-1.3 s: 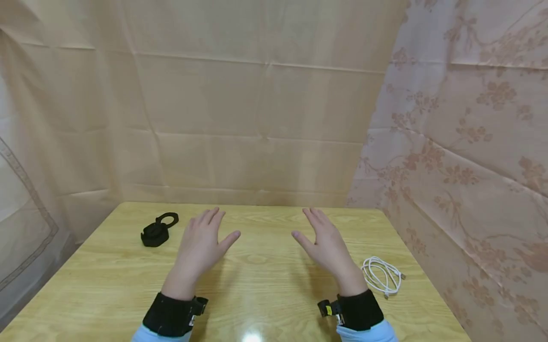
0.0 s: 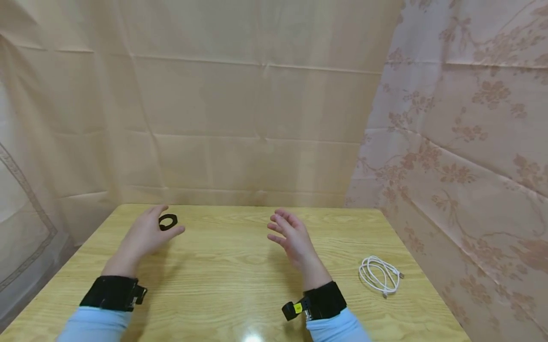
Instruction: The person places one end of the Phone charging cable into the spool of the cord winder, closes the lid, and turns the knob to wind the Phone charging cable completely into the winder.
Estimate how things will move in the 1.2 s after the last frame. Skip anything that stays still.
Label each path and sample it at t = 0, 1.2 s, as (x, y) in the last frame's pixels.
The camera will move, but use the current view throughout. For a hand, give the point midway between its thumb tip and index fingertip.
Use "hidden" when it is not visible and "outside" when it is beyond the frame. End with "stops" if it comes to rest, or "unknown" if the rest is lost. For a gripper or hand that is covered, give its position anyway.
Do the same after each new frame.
left hand: (178, 216) (157, 232)
right hand: (276, 214) (225, 232)

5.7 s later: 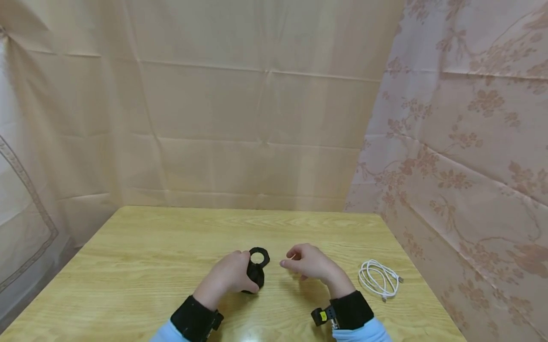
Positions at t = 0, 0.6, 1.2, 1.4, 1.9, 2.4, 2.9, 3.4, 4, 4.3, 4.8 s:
black cord winder with hinged lid: (256, 273) (253, 273) (251, 274) (251, 273) (254, 274) (267, 281) stops
left hand: (256, 274) (249, 267) (245, 270) (244, 272) (248, 277) (262, 288) (263, 286) (259, 281) (259, 286) (259, 290) (259, 293)
right hand: (284, 260) (288, 252) (278, 260) (274, 267) (276, 268) (287, 264) (292, 256) (287, 257) (274, 279) (272, 281) (272, 286)

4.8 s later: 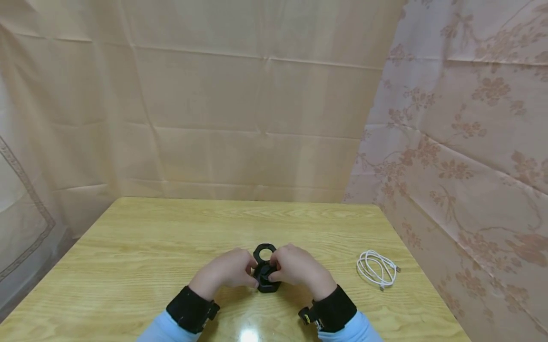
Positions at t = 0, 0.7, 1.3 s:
left hand: (258, 283) (258, 283) (259, 271)
right hand: (271, 276) (271, 275) (272, 260)

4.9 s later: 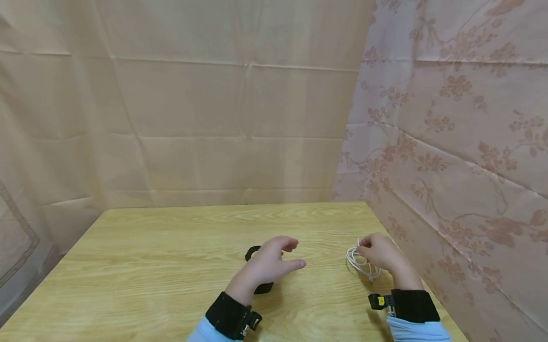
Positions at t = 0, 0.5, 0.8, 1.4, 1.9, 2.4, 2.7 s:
white phone charging cable: (360, 262) (358, 253) (351, 255) (330, 257) (315, 264) (310, 263) (306, 255)
left hand: (303, 251) (288, 244) (279, 242) (281, 247) (292, 253) (292, 255) (291, 250)
right hand: (358, 249) (357, 226) (344, 226) (316, 241) (307, 249) stops

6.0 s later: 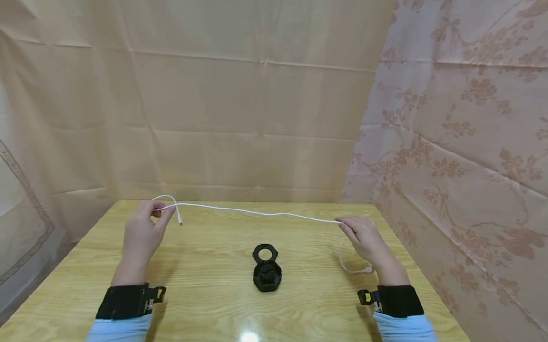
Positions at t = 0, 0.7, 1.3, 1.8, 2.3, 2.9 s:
white phone charging cable: (257, 213) (248, 209) (241, 209) (241, 205) (227, 248) (234, 254)
left hand: (171, 210) (136, 208) (112, 215) (131, 210) (152, 224) (164, 221)
right hand: (339, 223) (352, 220) (372, 220) (355, 214) (315, 222) (293, 236)

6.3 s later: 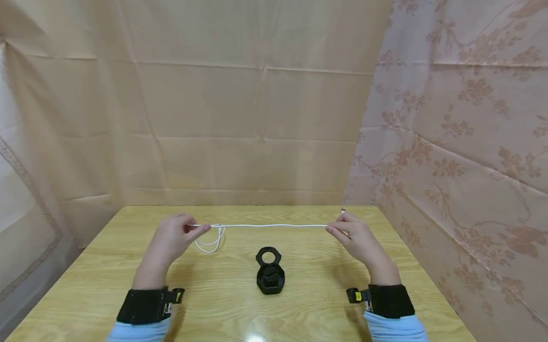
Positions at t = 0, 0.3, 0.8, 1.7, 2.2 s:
white phone charging cable: (240, 225) (241, 229) (240, 251) (240, 274) (239, 280)
left hand: (204, 231) (205, 234) (208, 246) (206, 260) (211, 263)
right hand: (328, 230) (326, 229) (319, 240) (311, 266) (307, 269)

